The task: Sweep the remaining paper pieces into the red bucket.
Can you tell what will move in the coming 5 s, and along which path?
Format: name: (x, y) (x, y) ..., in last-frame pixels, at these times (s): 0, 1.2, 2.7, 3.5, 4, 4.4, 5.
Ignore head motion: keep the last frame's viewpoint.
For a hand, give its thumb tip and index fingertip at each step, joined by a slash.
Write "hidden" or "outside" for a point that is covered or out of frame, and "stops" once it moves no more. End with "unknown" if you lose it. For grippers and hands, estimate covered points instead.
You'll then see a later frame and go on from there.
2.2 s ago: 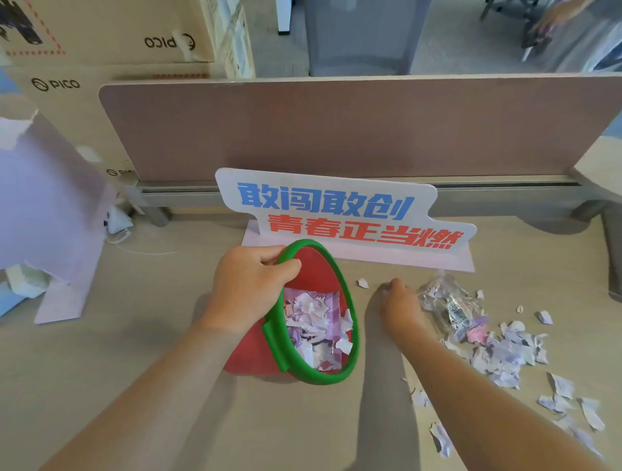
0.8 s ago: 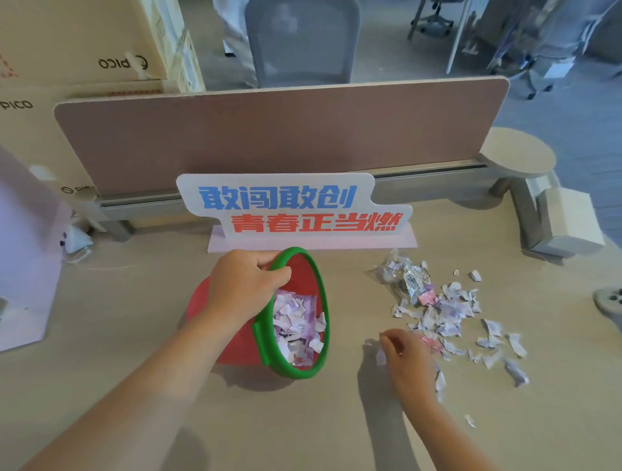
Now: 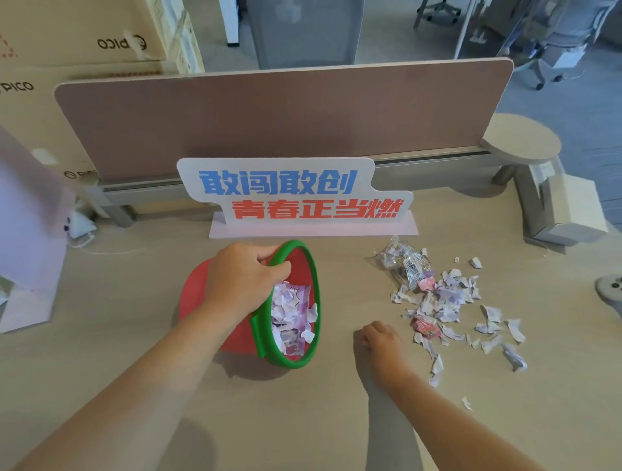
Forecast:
red bucket with green rim: (264, 309) (309, 315) (307, 323) (331, 334) (329, 303) (336, 288) (358, 275)
pile of torn white paper scraps: (451, 299) (451, 299) (451, 299) (451, 299) (451, 299) (448, 291) (443, 274)
crumpled pink scrap: (426, 327) (426, 327) (426, 327) (426, 327) (426, 327) (417, 298) (380, 350)
left hand: (288, 263)/(298, 255) (320, 263)/(329, 260) (332, 276)/(339, 278) (376, 301)/(385, 291) (377, 269)/(370, 273) (379, 249)/(373, 255) (367, 233)/(381, 235)
right hand: (374, 358)/(368, 354) (366, 337)/(370, 337) (369, 308)/(364, 310) (442, 428)/(476, 418) (419, 343)/(463, 333) (408, 304)/(429, 284) (429, 278)/(444, 293)

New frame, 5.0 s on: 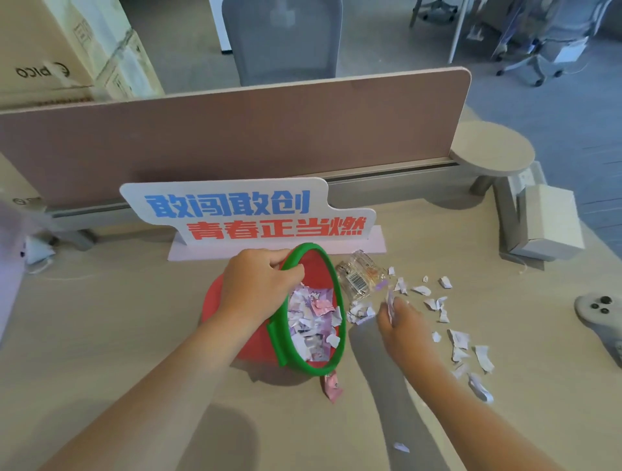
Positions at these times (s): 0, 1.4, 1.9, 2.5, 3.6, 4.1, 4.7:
red bucket with green rim: (287, 313) (267, 298) (263, 314) (263, 304) (233, 288) (273, 307) (284, 303)
crumpled clear plastic wrapper: (360, 275) (350, 261) hidden hidden hidden hidden hidden
pile of torn white paper scraps: (394, 303) (297, 318) stops
left hand: (302, 265)/(312, 269) (258, 247)/(262, 233) (268, 267)/(280, 262) (267, 257)/(278, 259) (252, 244)/(260, 247) (314, 270)/(314, 274) (326, 266)/(321, 270)
right hand: (384, 305)/(395, 323) (354, 271)/(352, 258) (261, 315)/(262, 310) (353, 321)/(349, 307) (335, 295)/(338, 273) (386, 414)/(435, 389) (465, 376)/(494, 362)

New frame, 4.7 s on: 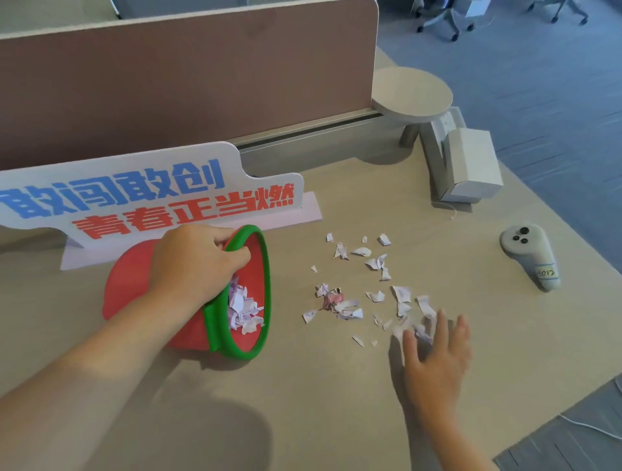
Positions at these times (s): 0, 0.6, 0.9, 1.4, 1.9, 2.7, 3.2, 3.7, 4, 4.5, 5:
red bucket with green rim: (199, 296) (201, 293) (193, 296) (175, 323) (189, 325) (230, 286) (224, 278) (226, 293) (223, 290) (209, 293) (214, 297)
crumpled pink scrap: (333, 300) (297, 305) (294, 309) hidden hidden hidden hidden hidden hidden hidden hidden
small bunch of white paper bits: (362, 253) (362, 253) (362, 253) (362, 253) (362, 253) (352, 248) (341, 256) (329, 266) hidden hidden hidden
left hand: (244, 245)/(241, 250) (230, 237)/(229, 243) (214, 242)/(219, 241) (176, 252)/(181, 256) (192, 259)/(198, 264) (231, 223)/(233, 225) (224, 212)/(231, 204) (243, 226)/(247, 228) (234, 223)/(238, 229) (224, 224)/(231, 225) (220, 231)/(225, 236)
right hand: (408, 330)/(434, 310) (294, 309)/(296, 292) (301, 320)/(300, 315) (199, 286)/(201, 276) (329, 275)/(325, 262) (368, 240)/(383, 234) (318, 254)/(309, 244) (318, 265)/(335, 260) (306, 261)/(315, 266) (302, 241)/(302, 251) (326, 258)/(313, 261)

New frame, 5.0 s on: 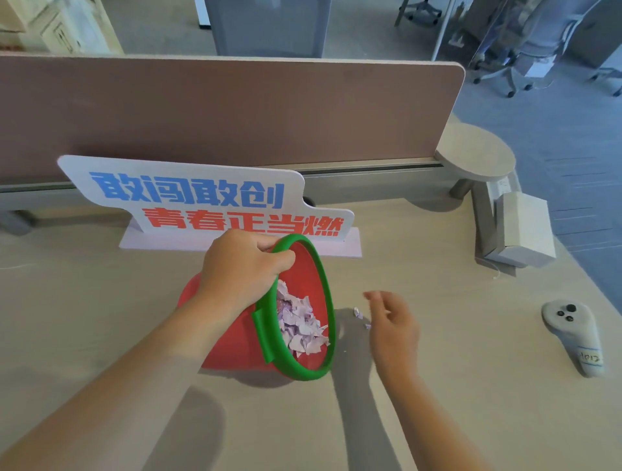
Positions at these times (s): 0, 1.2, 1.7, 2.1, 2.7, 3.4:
red bucket with green rim: (272, 313) (226, 333) (241, 328) (245, 328) (243, 331) (227, 321)
left hand: (291, 253)/(292, 258) (282, 282)/(280, 287) (273, 273)/(273, 277) (280, 274)/(276, 278) (277, 276)/(279, 279) (183, 281)/(186, 272)
right hand: (372, 295)/(360, 295) (299, 325)/(291, 330) (378, 340)/(375, 338) (347, 349)/(350, 344) (373, 343)/(365, 343) (303, 296)/(292, 293)

